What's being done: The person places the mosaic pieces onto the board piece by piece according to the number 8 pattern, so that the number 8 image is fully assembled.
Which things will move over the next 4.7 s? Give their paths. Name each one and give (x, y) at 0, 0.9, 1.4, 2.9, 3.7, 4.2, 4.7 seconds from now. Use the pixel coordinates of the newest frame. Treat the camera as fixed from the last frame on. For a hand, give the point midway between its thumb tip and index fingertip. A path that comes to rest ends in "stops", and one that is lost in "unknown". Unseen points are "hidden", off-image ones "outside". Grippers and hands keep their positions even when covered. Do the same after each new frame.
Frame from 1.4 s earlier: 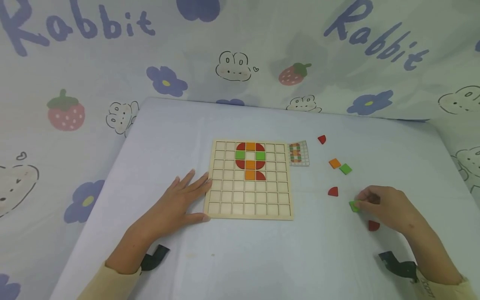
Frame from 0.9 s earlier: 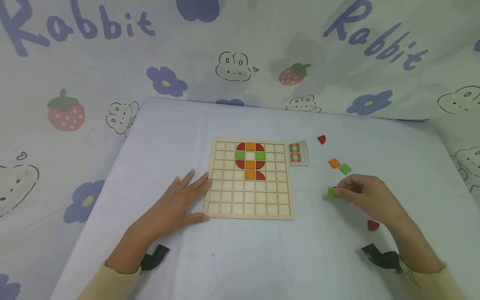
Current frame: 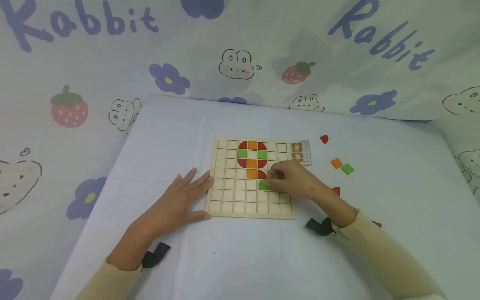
red quarter-circle tile: (336, 190) (336, 190) hidden (336, 197) (309, 193) (272, 197) (265, 197)
right hand: (260, 185) (258, 187) (288, 185) (330, 204) (307, 198) (271, 202) (262, 206)

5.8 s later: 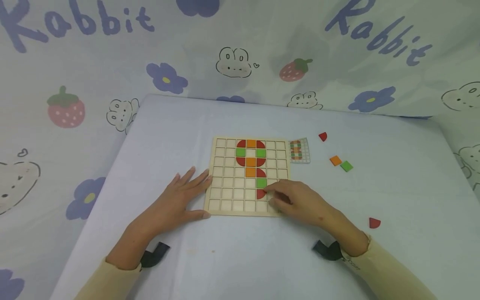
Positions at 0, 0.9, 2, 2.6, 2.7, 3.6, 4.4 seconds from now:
right hand: (260, 199) (281, 195) (345, 178) (331, 159) (330, 159) (331, 163) (324, 165)

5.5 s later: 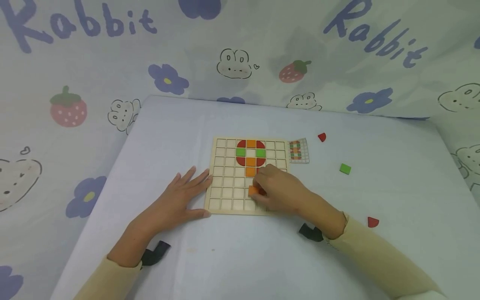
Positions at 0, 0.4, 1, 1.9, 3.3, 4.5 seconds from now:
red quarter-circle tile: hidden hidden hidden hidden (363, 209) (282, 191)
right hand: (247, 195) (244, 197) (246, 196) (308, 192) (357, 215) (278, 190)

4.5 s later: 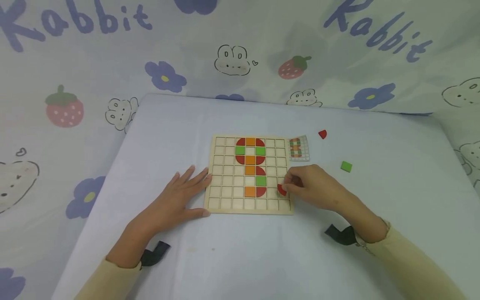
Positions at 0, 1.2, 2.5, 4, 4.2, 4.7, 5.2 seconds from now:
red quarter-circle tile: (282, 190) (237, 190) stops
right hand: (278, 189) (232, 195) (300, 161) (344, 169) stops

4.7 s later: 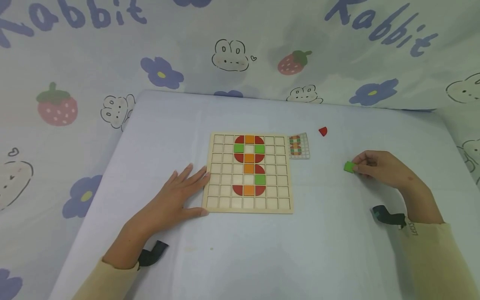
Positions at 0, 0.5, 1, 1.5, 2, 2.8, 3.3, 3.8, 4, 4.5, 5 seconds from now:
green square tile: (349, 167) (349, 167) (334, 167) (286, 166) (248, 172) (238, 178) stops
right hand: (347, 166) (347, 167) (333, 166) (285, 166) (243, 172) (233, 178) (233, 177) (247, 167) (266, 155) (309, 130) (319, 131)

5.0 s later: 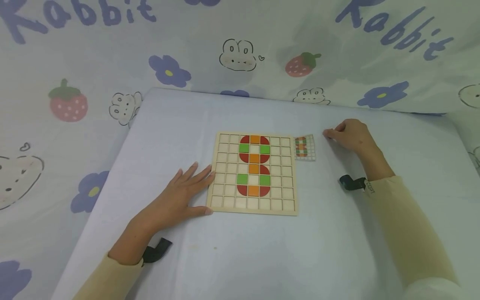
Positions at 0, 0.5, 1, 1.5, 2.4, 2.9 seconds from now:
red quarter-circle tile: (331, 132) (331, 131) (333, 134) (329, 137) (274, 144) (244, 158)
right hand: (326, 133) (328, 134) (330, 135) (327, 137) (270, 143) (239, 159)

